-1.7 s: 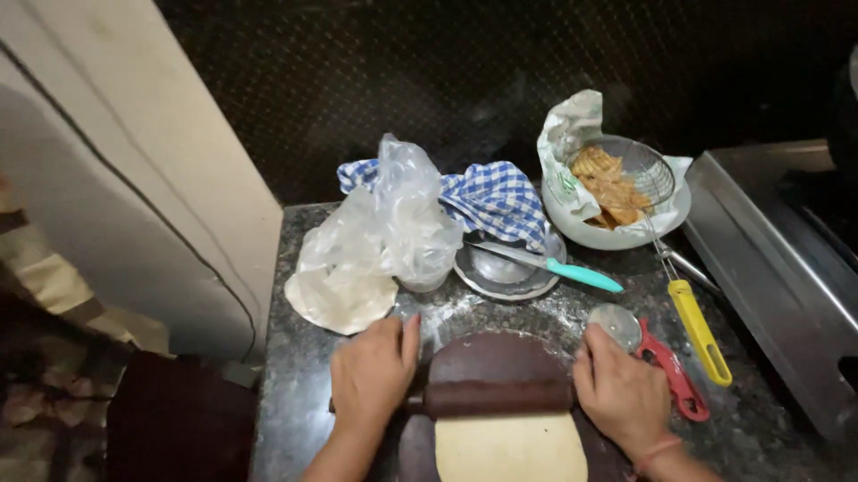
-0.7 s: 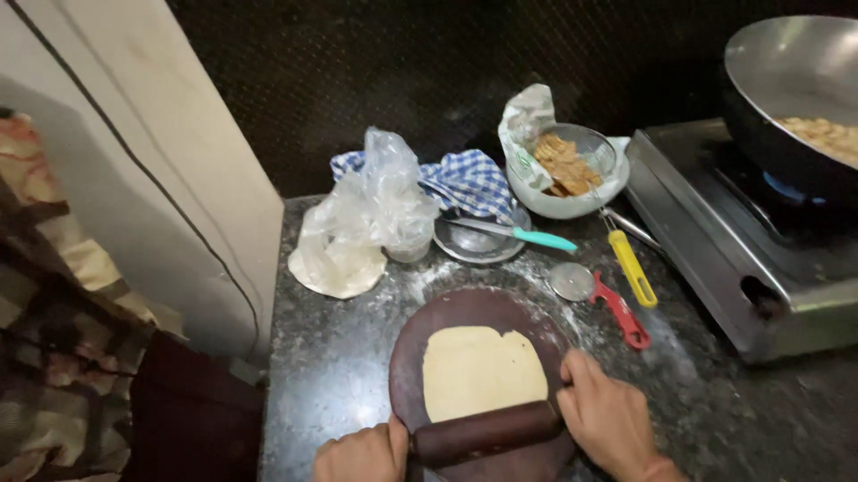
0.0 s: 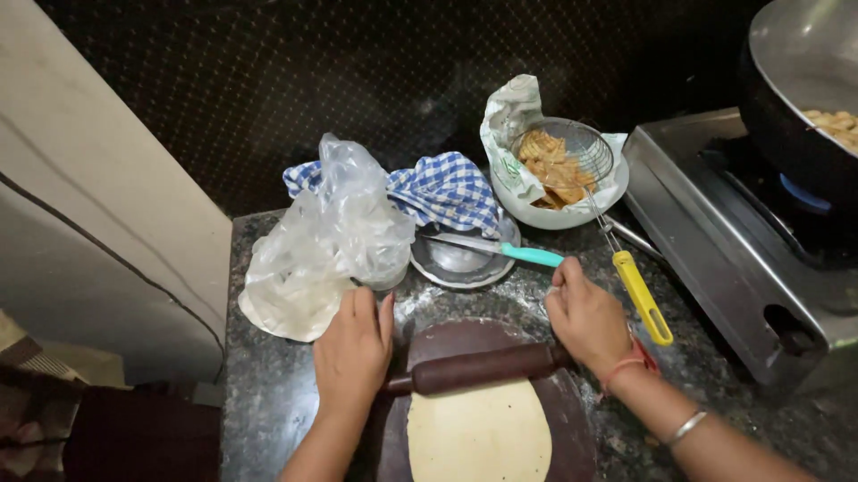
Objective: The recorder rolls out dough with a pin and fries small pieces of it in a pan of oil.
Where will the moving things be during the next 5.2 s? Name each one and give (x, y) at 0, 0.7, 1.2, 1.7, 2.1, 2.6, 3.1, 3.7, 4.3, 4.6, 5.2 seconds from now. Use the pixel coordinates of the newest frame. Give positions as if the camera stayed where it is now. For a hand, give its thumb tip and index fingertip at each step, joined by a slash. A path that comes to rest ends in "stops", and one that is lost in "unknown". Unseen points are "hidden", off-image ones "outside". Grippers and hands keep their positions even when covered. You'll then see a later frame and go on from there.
dark wooden rolling pin: (481, 368) (512, 469) outside (448, 376) (454, 402) outside (493, 459) (468, 364) outside outside (486, 393)
left hand: (391, 303)/(369, 314) (404, 448)/(384, 456) (382, 481)/outside (348, 323)/(336, 348) (350, 366)/(335, 380) outside (381, 431)/(368, 439) (378, 320)/(361, 333) outside outside (390, 343)/(364, 350)
right hand: (552, 291)/(562, 280) (602, 418)/(604, 410) (573, 422)/(574, 415) (517, 305)/(522, 294) (523, 340)/(528, 320) (566, 449)/(569, 440) (576, 387)/(579, 376) (552, 325)/(556, 320) (605, 466)/(605, 453) (614, 452)/(617, 449) (576, 332)/(576, 332)

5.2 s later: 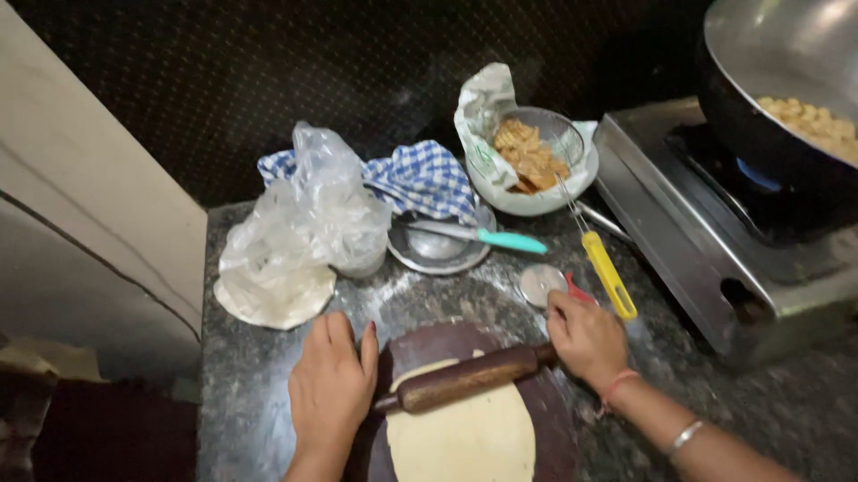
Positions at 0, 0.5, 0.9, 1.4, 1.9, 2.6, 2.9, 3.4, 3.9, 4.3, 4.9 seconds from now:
dark wooden rolling pin: (468, 379) (497, 460) outside outside outside (494, 469) (486, 443) (487, 481) outside outside outside
flat sheet of dough: (461, 428) (461, 428) (461, 428) (459, 455) (465, 415) (463, 385) (463, 385) (454, 388) (449, 450) (455, 454) (450, 468)
left hand: (372, 332)/(347, 340) (397, 448)/(380, 457) outside outside outside (384, 458)/outside (381, 432)/(373, 462) (375, 445)/(366, 479) (375, 474)/outside (377, 465)/outside (384, 464)/outside
right hand: (554, 317)/(555, 317) (602, 400)/(601, 396) (596, 436)/(603, 431) (467, 404)/(474, 381) (536, 420)/(534, 395) (566, 403)/(570, 392) (558, 381)/(561, 371) (477, 341)/(495, 306) (503, 379)/(491, 344) (495, 403)/(484, 356) (477, 387)/(477, 369)

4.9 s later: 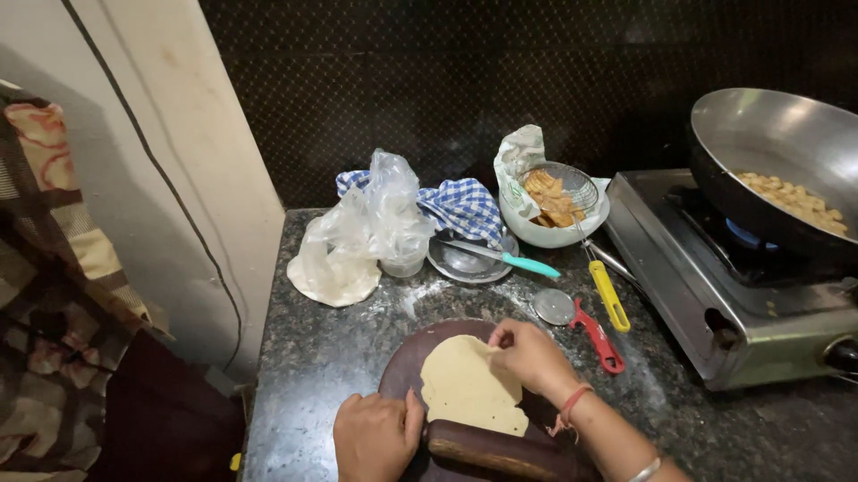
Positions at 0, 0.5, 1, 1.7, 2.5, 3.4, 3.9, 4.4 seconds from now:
dark wooden rolling pin: (500, 453) (501, 455) (506, 435) (501, 422) (472, 362) (463, 336) (477, 400) (470, 356)
flat sheet of dough: (471, 386) (473, 371) (473, 371) (464, 356) (468, 343) stops
round dark rolling board: (476, 410) (476, 410) (474, 398) (467, 372) stops
left hand: (415, 394)/(402, 425) (414, 399)/(400, 428) (428, 384)/(416, 411) (424, 373)/(413, 400) (392, 341)/(384, 366) (391, 302)/(383, 312) (389, 393)/(377, 411) (396, 313)/(375, 312)
right hand: (491, 360)/(493, 348) (533, 378)/(557, 352) (538, 384)/(554, 355) (468, 318)/(472, 296) (526, 322)/(534, 321) (522, 305)/(530, 303) (543, 365)/(553, 362) (536, 318)/(539, 316)

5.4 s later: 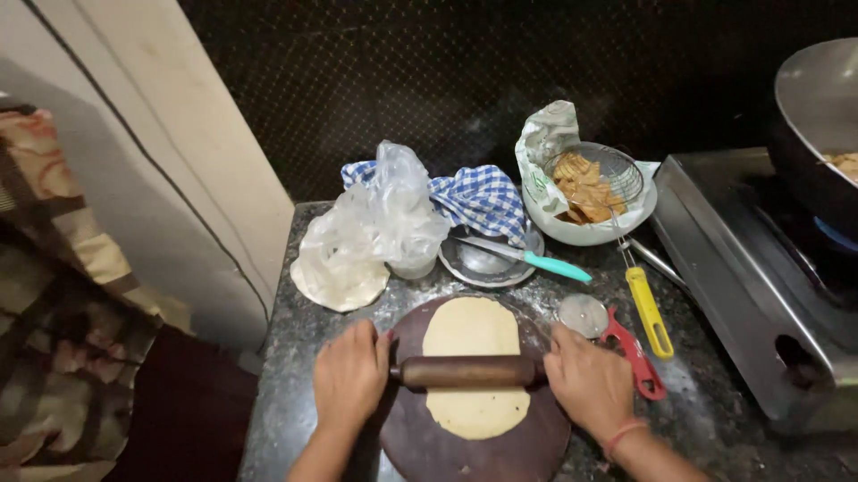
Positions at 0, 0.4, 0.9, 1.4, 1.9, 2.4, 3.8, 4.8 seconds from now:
dark wooden rolling pin: (468, 371) (478, 429) (477, 334) (476, 310) (483, 365) (493, 443) (497, 384) (487, 403)
left hand: (388, 334)/(370, 342) (380, 408)/(370, 418) (389, 280)/(380, 290) (399, 260)/(390, 249) (387, 334)/(375, 342) (390, 426)/(380, 437) (414, 344)/(386, 328) (402, 359)/(379, 349)
right hand: (554, 352)/(560, 346) (563, 391)/(574, 386) (557, 285)/(566, 292) (545, 264)/(553, 270) (575, 348)/(578, 346) (588, 412)/(594, 413) (584, 355)/(587, 351) (576, 376)/(585, 366)

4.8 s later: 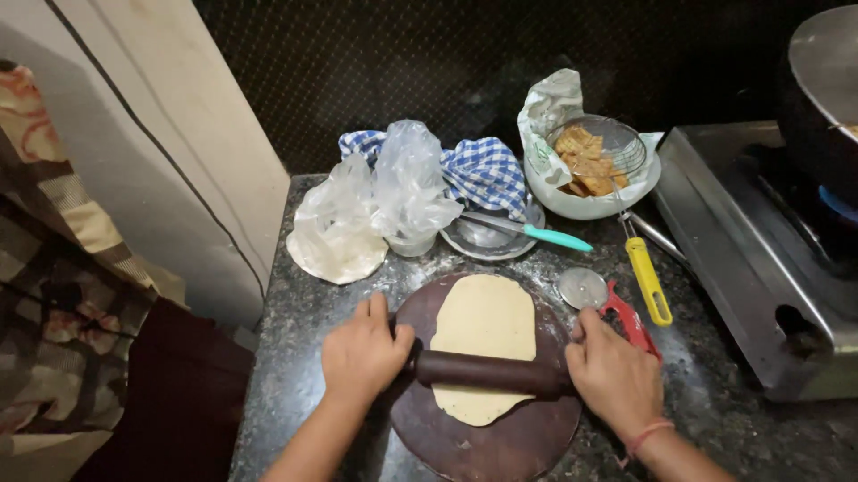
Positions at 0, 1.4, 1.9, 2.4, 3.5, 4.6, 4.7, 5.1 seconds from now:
dark wooden rolling pin: (487, 374) (491, 412) (504, 465) (528, 472) (470, 357) (472, 328) (466, 338) (466, 415)
flat sheet of dough: (484, 347) (484, 347) (477, 351) (427, 318) (475, 361) stops
left hand: (400, 331)/(377, 321) (405, 388)/(382, 413) (404, 434)/(384, 461) (424, 436)/(401, 462) (392, 297)/(375, 295) (401, 266)/(391, 276) (388, 293)/(377, 302) (373, 380)/(361, 393)
right hand: (576, 346)/(585, 337) (555, 349)/(564, 334) (483, 294)/(486, 280) (485, 338)/(465, 340) (550, 326)/(557, 311) (543, 290)/(553, 282) (537, 307)/(545, 303) (551, 385)/(558, 385)

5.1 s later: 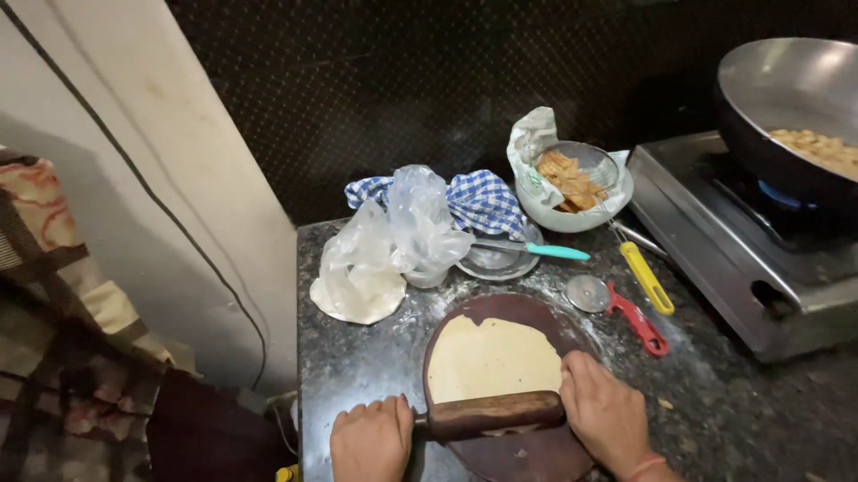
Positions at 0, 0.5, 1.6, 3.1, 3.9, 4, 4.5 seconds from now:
dark wooden rolling pin: (495, 414) (514, 369) (519, 421) (516, 419) (510, 318) (509, 315) (518, 375)
left hand: (403, 399)/(392, 414) (430, 330)/(410, 330) (435, 402)/(416, 390) (435, 392)/(421, 382) (451, 265)/(435, 265) (451, 260)/(438, 261) (437, 348)/(427, 345)
right hand: (563, 372)/(569, 371) (588, 329)/(590, 324) (616, 389)/(618, 387) (613, 389)/(619, 398) (589, 286)/(587, 296) (586, 283)/(583, 291) (610, 353)/(614, 364)

